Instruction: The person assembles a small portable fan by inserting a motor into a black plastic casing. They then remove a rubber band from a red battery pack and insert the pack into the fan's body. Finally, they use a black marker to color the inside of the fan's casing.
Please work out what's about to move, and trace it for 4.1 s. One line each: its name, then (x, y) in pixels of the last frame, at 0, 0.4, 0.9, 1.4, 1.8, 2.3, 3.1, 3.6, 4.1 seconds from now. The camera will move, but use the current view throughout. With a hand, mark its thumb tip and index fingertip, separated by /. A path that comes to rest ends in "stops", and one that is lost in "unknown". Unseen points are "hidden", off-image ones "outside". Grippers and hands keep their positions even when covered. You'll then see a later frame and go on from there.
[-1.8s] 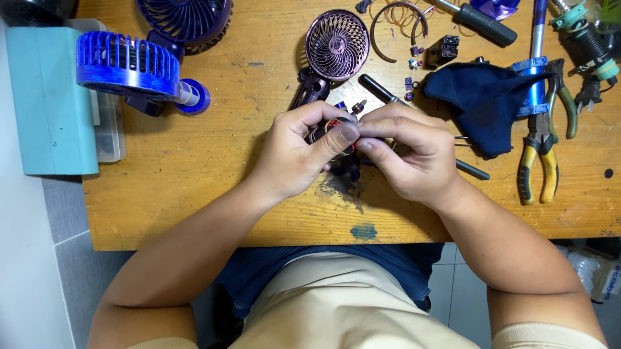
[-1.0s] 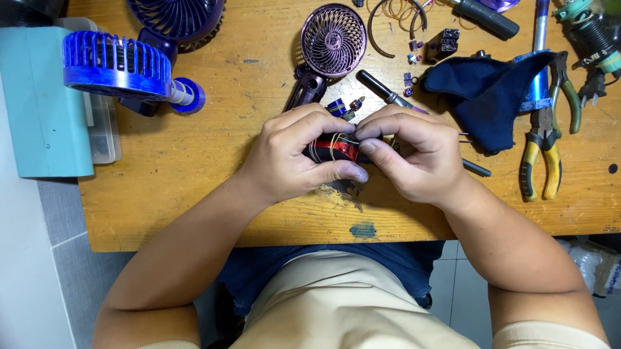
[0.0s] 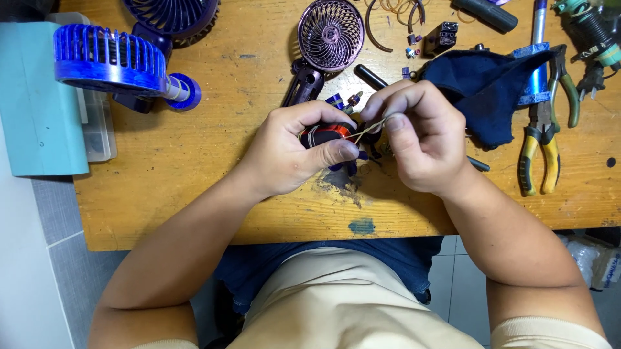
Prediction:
red and black fan handle casing: (327, 136) (331, 115) (332, 110) (337, 118) (337, 127) (337, 135) (339, 131) (341, 137) (339, 139)
thin tan rubber band: (367, 130) (376, 101) (386, 70) stops
thin tan rubber band: (312, 137) (323, 135) (335, 120) (333, 131) (332, 141) (335, 142) hidden hidden hidden
yellow rubber band: (308, 138) (317, 145) (328, 133) (325, 143) (323, 151) (326, 151) hidden hidden hidden
left hand: (354, 143)/(352, 124) (331, 109)/(343, 102) (325, 110)/(338, 70) (340, 116)/(350, 93) (337, 105)/(349, 103) (339, 109)/(344, 123) (350, 123)/(361, 114) (347, 117)/(347, 125) (347, 113)/(346, 129)
right hand: (393, 110)/(389, 121) (404, 75)/(406, 80) (401, 67)/(397, 46) (342, 145)/(356, 89) (338, 144)/(345, 93) (340, 150)/(342, 105) (361, 141)/(350, 97) (342, 152)/(350, 103) (349, 143)/(347, 116)

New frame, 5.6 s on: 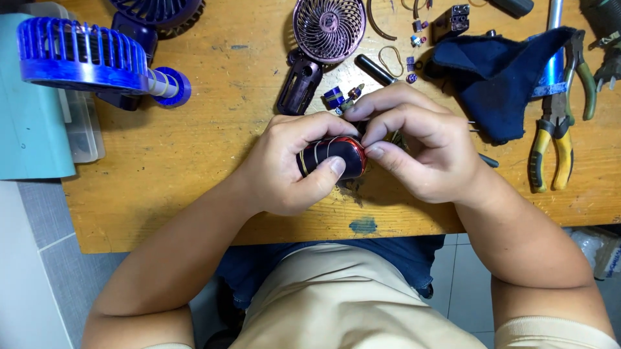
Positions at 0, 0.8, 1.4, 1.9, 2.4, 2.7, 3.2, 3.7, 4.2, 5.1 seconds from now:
red and black fan handle casing: (332, 157) (345, 173) (349, 174) (343, 136) (336, 118) (334, 114) (331, 115) (335, 113) (334, 112) (340, 121)
thin tan rubber band: (322, 152) (362, 153) (360, 155) (372, 132) (351, 122) (330, 136) (328, 133) (340, 135) (342, 136) (356, 139)
yellow rubber band: (303, 162) (318, 167) (322, 164) (308, 137) (322, 151) (317, 148) (317, 145) (324, 146) (325, 148) (322, 153)
left hand: (339, 164)/(356, 140) (350, 180)/(369, 135) (353, 175)/(362, 135) (341, 134)/(360, 103) (329, 110)/(352, 81) (321, 104)/(346, 76) (320, 101)/(344, 75) (325, 104)/(344, 73) (327, 106)/(342, 72) (337, 121)/(354, 87)
right hand: (369, 147)/(366, 143) (395, 138)/(392, 140) (380, 130)/(378, 119) (410, 143)/(424, 126) (358, 137)/(381, 119) (356, 130)/(367, 124) (343, 138)/(345, 128) (347, 140)/(348, 135) (357, 139)/(363, 133) (382, 136)/(386, 131)

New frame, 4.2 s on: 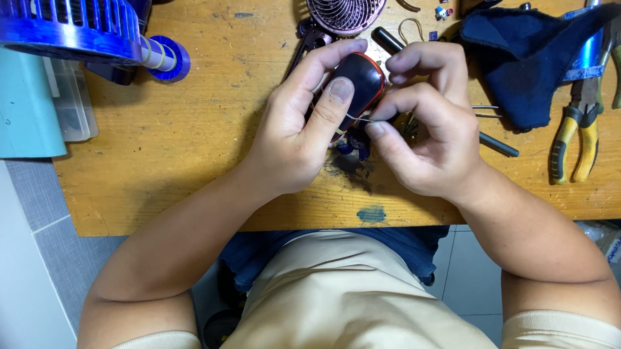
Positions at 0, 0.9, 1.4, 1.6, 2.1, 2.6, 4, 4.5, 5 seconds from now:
red and black fan handle casing: (351, 91) (357, 102) (359, 131) (364, 139) (365, 152) (343, 99) (345, 77) (364, 96) (360, 104)
thin tan rubber band: (357, 118) (371, 123) (367, 135) (366, 130) (374, 129) (357, 121) (441, 25) stops
yellow rubber band: (339, 132) (335, 137) (333, 139) (337, 142) (341, 145) (311, 128) (369, 95) (382, 91) (375, 97)
left hand: (344, 84)/(361, 44) (356, 101)/(375, 62) (377, 148)/(392, 96) (380, 154)/(385, 82) (378, 163)/(386, 126) (335, 80)/(362, 78) (355, 97)/(331, 31) (368, 120)/(352, 77) (364, 126)/(372, 63)
right hand: (374, 122)/(380, 116) (401, 119)/(405, 114) (397, 131)/(396, 129) (394, 120)/(392, 118) (405, 114)/(402, 114) (400, 115)/(402, 116) (436, 39)/outside (387, 113)/(397, 55) (391, 115)/(389, 59)

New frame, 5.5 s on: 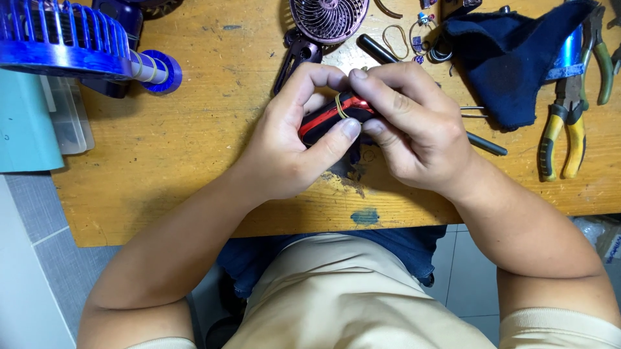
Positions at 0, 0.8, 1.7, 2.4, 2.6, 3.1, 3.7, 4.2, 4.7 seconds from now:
red and black fan handle casing: (336, 115) (328, 116) (339, 128) (320, 92) (308, 83) (330, 94) (338, 98) (338, 97) (332, 102)
yellow rubber band: (342, 107) (339, 109) (361, 108) (333, 97) (319, 83) (331, 90) (338, 89) (346, 91) (333, 95)
left hand: (353, 127)/(348, 89) (363, 128)/(349, 96) (359, 139)/(365, 103) (317, 78)/(330, 71) (305, 64)/(318, 58) (341, 96)/(338, 82) (351, 106)/(343, 83) (350, 113)/(342, 71) (346, 111)/(342, 86)
right hand: (368, 118)/(360, 75) (368, 123)/(360, 121) (397, 106)/(387, 115) (389, 143)/(392, 148) (380, 142)/(386, 130) (354, 110)/(366, 97) (364, 106)/(379, 102) (365, 106)/(381, 90) (355, 123)/(372, 89)

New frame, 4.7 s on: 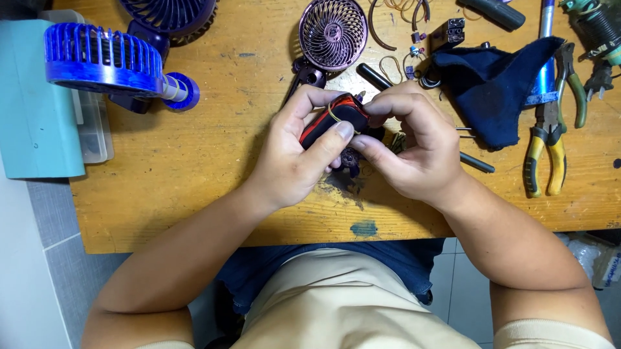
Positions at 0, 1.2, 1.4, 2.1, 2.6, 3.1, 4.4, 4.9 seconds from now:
red and black fan handle casing: (335, 120) (330, 128) (334, 134) (341, 153) (342, 162) (333, 139) (347, 175) (345, 148)
yellow rubber band: (336, 114) (339, 117) (343, 124) (359, 139) (360, 145) (353, 151) (367, 151) (371, 132)
left hand: (347, 128)/(344, 107) (356, 128)/(349, 121) (358, 137)/(356, 126) (365, 170)/(354, 145) (357, 177)/(350, 157) (343, 138)/(340, 133) (363, 188)/(358, 172) (364, 161)/(355, 148)
right hand: (354, 138)/(370, 109) (373, 137)/(367, 132) (380, 140)/(371, 141) (391, 134)/(379, 146) (395, 133)/(382, 147) (369, 158)/(371, 154) (387, 142)/(374, 136) (385, 129)/(369, 125)

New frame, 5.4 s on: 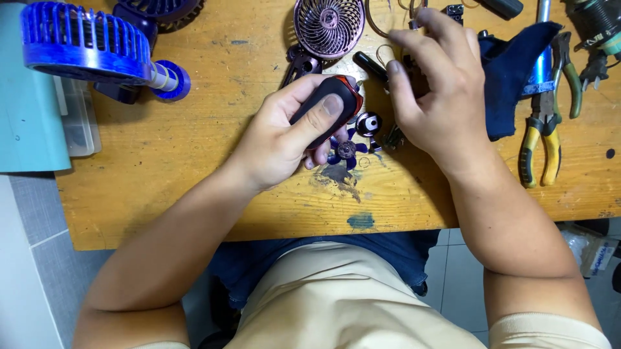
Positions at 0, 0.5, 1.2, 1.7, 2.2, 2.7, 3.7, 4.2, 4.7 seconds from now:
red and black fan handle casing: (328, 109) (343, 112) (339, 99) (346, 98) (346, 108) (357, 113) (389, 72) (396, 55) (396, 61)
black casing shell with hole: hidden hidden (318, 80) (312, 78) (312, 94) (281, 74) (308, 96) (313, 103) (299, 77)
black casing shell: hidden hidden (350, 123) (345, 125) (355, 120) (343, 92) (334, 115) stops
left hand: (335, 99)/(351, 90) (338, 110)/(354, 65) (320, 87)/(329, 57) (329, 99)/(319, 48) (336, 108)/(327, 62) (302, 71)/(300, 52) (319, 92)/(325, 68) (327, 104)/(336, 78) (310, 82)/(291, 36)
right hand: (394, 61)/(398, 34) (369, 110)/(368, 95) (371, 115)/(358, 105) (359, 139)/(353, 92) (347, 139)/(353, 100) (366, 97)/(354, 92) (374, 96)/(371, 88) (386, 81)/(383, 64) (378, 94)/(423, 65)

